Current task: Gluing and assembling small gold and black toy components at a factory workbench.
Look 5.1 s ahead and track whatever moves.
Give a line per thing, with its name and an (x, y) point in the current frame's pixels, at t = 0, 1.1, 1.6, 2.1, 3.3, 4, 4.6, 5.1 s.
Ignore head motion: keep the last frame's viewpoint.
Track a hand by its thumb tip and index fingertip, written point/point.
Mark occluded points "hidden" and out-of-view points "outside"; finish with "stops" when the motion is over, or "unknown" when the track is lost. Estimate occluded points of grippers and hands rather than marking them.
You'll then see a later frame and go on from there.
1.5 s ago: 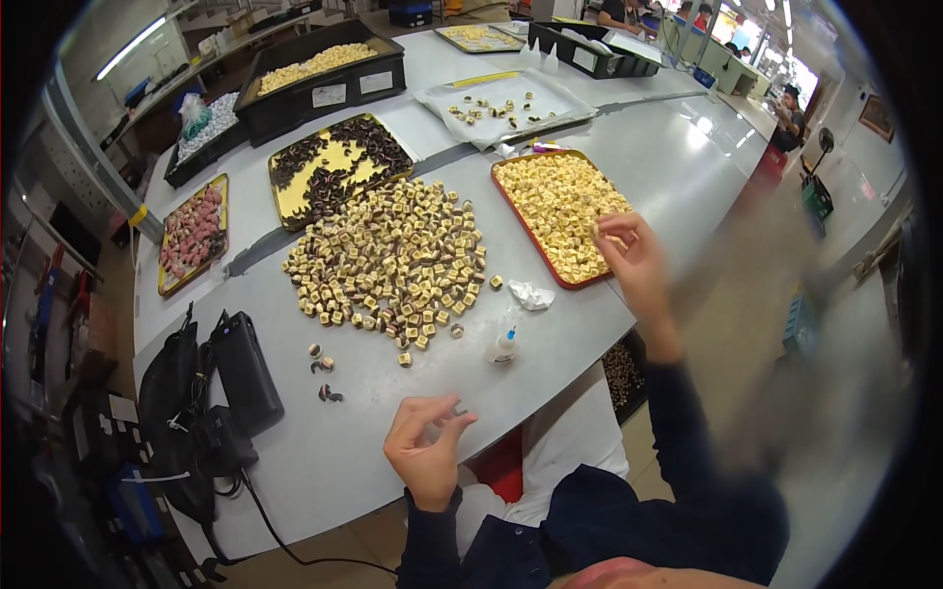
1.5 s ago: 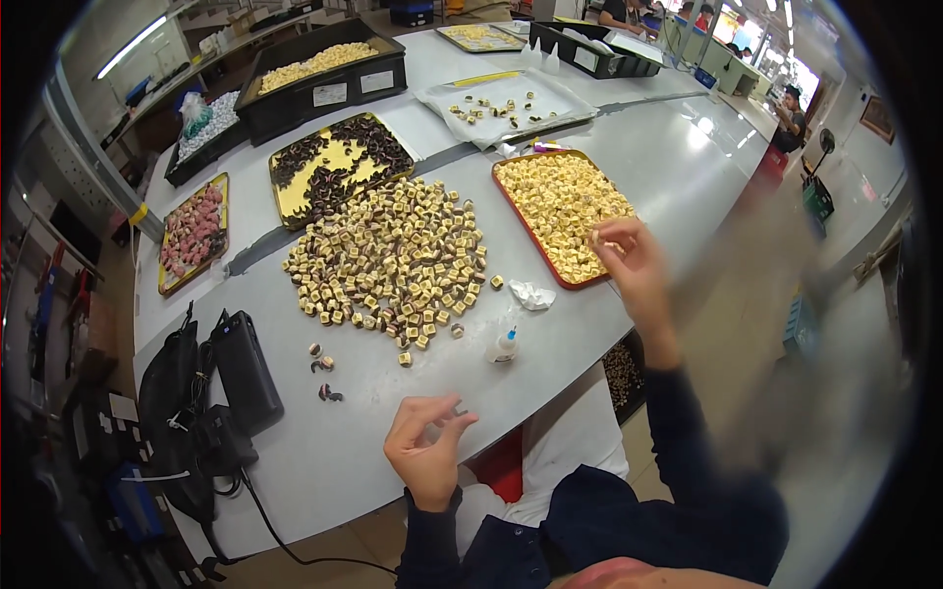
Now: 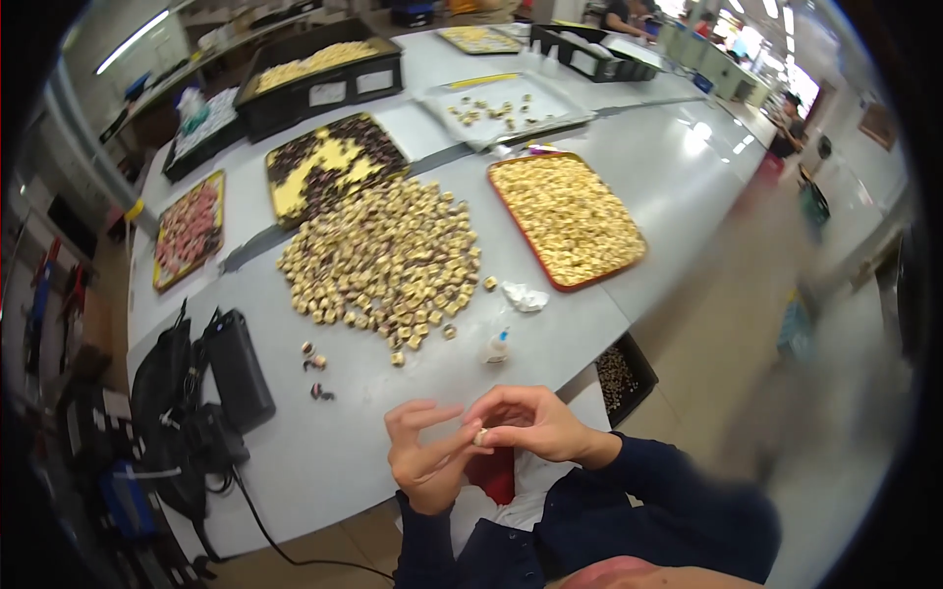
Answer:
glue bottle with blue nozzle: (497, 349) (497, 349) (497, 349) (497, 349) (497, 349) (490, 347) (539, 313) (547, 319)
small gold toy piece: (482, 436) (369, 357) stops
black C-shaped toy piece: (476, 434) (371, 360) stops
black C-shaped toy piece: (315, 390) (315, 390) (315, 390) (322, 410) (336, 420) (400, 419) (450, 405) (481, 391)
left hand: (491, 444)/(479, 425) (325, 407)/(309, 385) (330, 407)/(323, 396) (331, 413)/(318, 393) (341, 420)/(334, 410) (401, 422)/(399, 407) (464, 413)/(431, 375) (485, 398)/(454, 371)
right hand: (484, 438)/(468, 420) (446, 414)/(433, 368) (468, 414)/(454, 394) (522, 380)/(519, 376) (545, 354)/(550, 338) (488, 365)/(486, 332) (539, 313)/(534, 306) (576, 304)/(544, 300)

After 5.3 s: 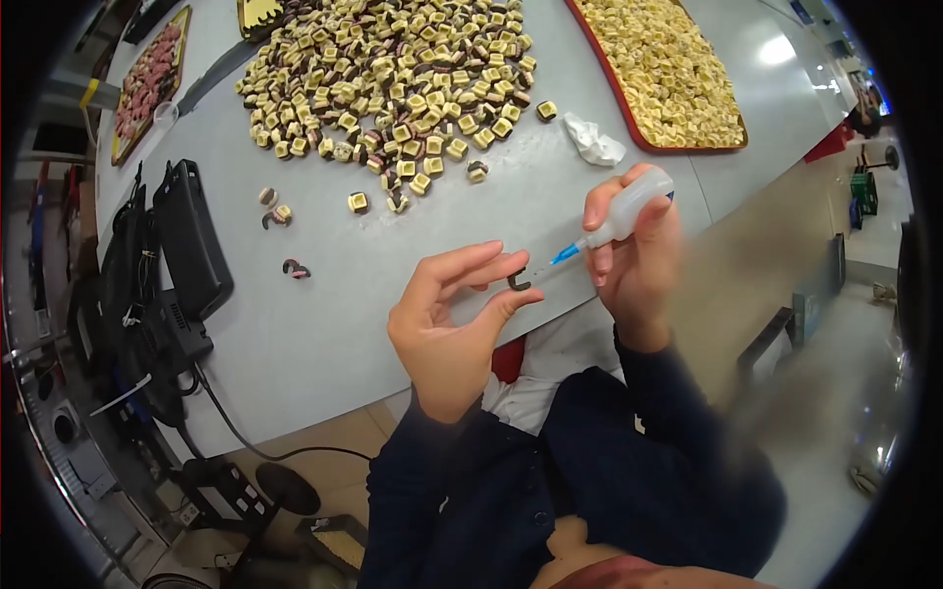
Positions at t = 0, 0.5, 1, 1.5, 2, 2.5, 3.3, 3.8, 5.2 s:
glue bottle with blue nozzle: (632, 206) (624, 218) (626, 215) (638, 205) (610, 209) (606, 212) (614, 217) (660, 196) (554, 222)
black C-shaped toy piece: (517, 280) (522, 284) (522, 286) (519, 292) (522, 293) (523, 294) (521, 294) (500, 286) (482, 277)
left hand: (524, 286)/(481, 242) (531, 293)/(491, 248) (531, 293)/(493, 252) (528, 300)/(483, 251) (529, 298)/(503, 260) (530, 299)/(503, 260) (529, 299)/(503, 261) (510, 300)/(462, 251) (497, 284)/(459, 251)
right hand: (675, 198)/(622, 173) (663, 207)/(616, 194) (673, 206)/(614, 183) (704, 217)/(641, 148) (669, 216)/(606, 151) (667, 219)/(604, 153) (675, 233)/(624, 156) (710, 200)/(653, 154) (674, 91)/(687, 79)

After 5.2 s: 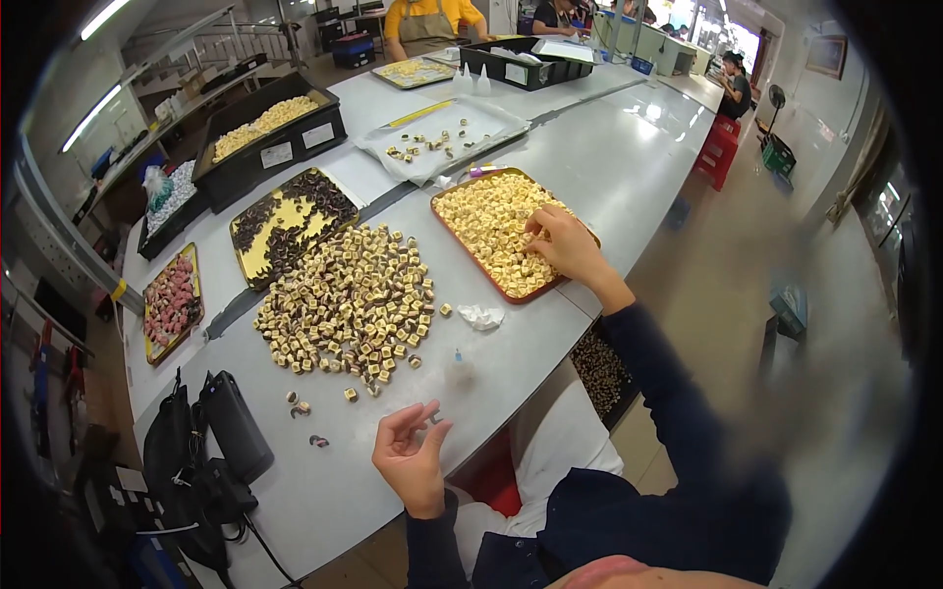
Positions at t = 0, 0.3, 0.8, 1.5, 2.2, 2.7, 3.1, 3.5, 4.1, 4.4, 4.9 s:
glue bottle with blue nozzle: (461, 371) (461, 371) (461, 371) (461, 371) (461, 371) (461, 371) (461, 371) (461, 371) (462, 365) (478, 356) (460, 355)
black C-shaped toy piece: (435, 418) (437, 418) (443, 417) (454, 425) (471, 427) (470, 420) (442, 408) (406, 366) stops
small gold toy piece: (529, 239) (529, 224) (529, 227) (498, 393) (479, 422) (475, 418) (439, 406) (406, 365) stops
black C-shaped toy piece: (323, 443) (323, 443) (323, 443) (323, 443) (323, 443) (323, 443) (323, 443) (350, 442) (415, 436) (422, 433) (429, 429)
left hand: (447, 421)/(417, 407) (449, 422)/(419, 409) (457, 421)/(426, 407) (465, 431)/(433, 416) (475, 432)/(455, 416) (473, 436)/(446, 416) (329, 456)/(320, 447) (332, 452)/(322, 441) (418, 440)/(403, 421) (429, 438)/(418, 420) (438, 437)/(404, 410)
right hand: (530, 247)/(535, 232) (530, 230)/(529, 222) (541, 233)/(528, 219) (500, 399)/(489, 389) (482, 421)/(469, 405) (475, 424)/(454, 408) (444, 413)/(421, 403) (446, 417)/(424, 391) (477, 374)/(471, 350) (493, 345)/(479, 349) (490, 330)/(459, 337)

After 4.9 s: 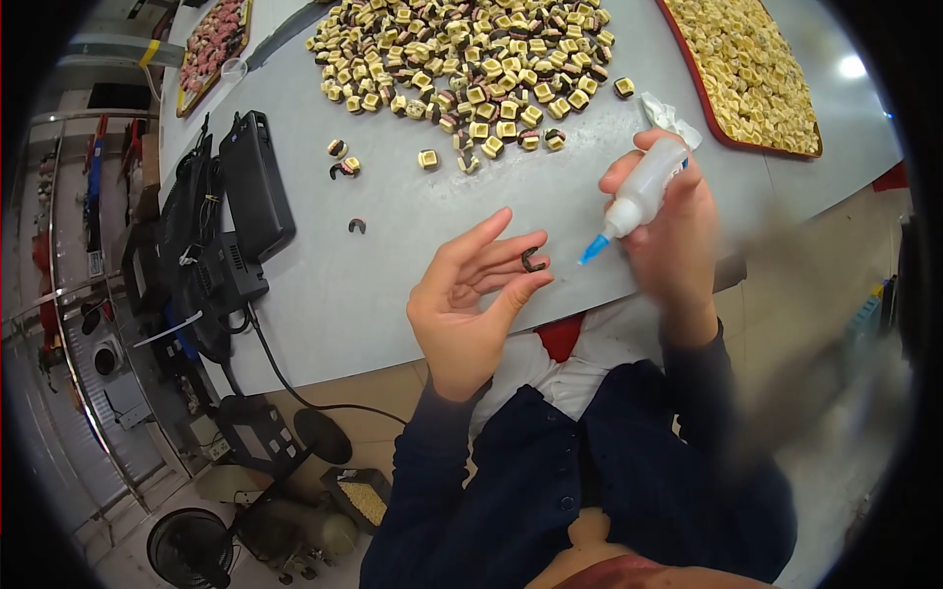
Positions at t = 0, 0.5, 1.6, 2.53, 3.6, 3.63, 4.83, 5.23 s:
glue bottle with blue nozzle: (645, 186) (655, 194) (644, 204) (646, 203) (642, 172) (637, 173) (620, 173) (620, 173)
black C-shaped toy piece: (530, 261) (543, 270) (546, 276) (553, 275) (529, 271) (531, 271) (534, 276) (536, 277)
small gold toy piece: hidden hidden hidden hidden hidden hidden (762, 50) (770, 131)
left hand: (535, 274)/(503, 215) (541, 276)/(509, 217) (552, 282)/(504, 219) (546, 285)/(519, 231) (531, 275)/(487, 213) (531, 274)/(488, 212) (538, 275)/(507, 224) (530, 281)/(497, 232)
right hand: (703, 171)/(635, 143) (699, 183)/(650, 154) (681, 197)/(646, 178) (687, 200)/(655, 180) (626, 186)/(655, 145) (622, 189)/(647, 147) (763, 58)/(775, 56) (773, 140)/(772, 124)

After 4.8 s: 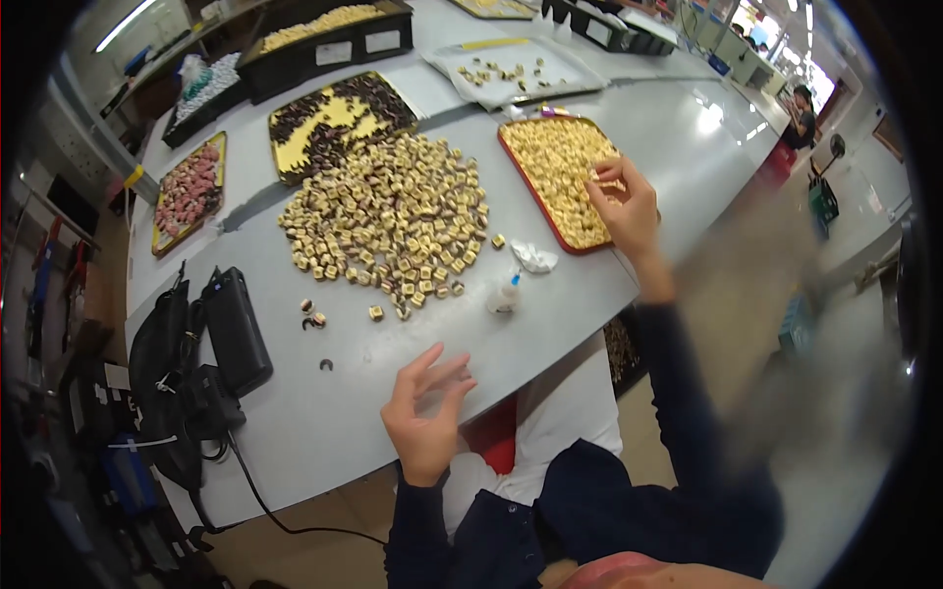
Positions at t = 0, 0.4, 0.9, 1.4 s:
black C-shaped toy piece: (464, 377) (465, 378) (473, 386) (480, 392)
small gold toy piece: (594, 175) (597, 230) (488, 382) (488, 391)
left hand: (467, 380)/(440, 347) (463, 385)/(434, 353) (473, 392)/(455, 356) (484, 400)/(454, 359)
right hand: (595, 181)/(603, 174) (601, 235)/(597, 225) (495, 381)/(488, 360) (494, 388)/(480, 376)

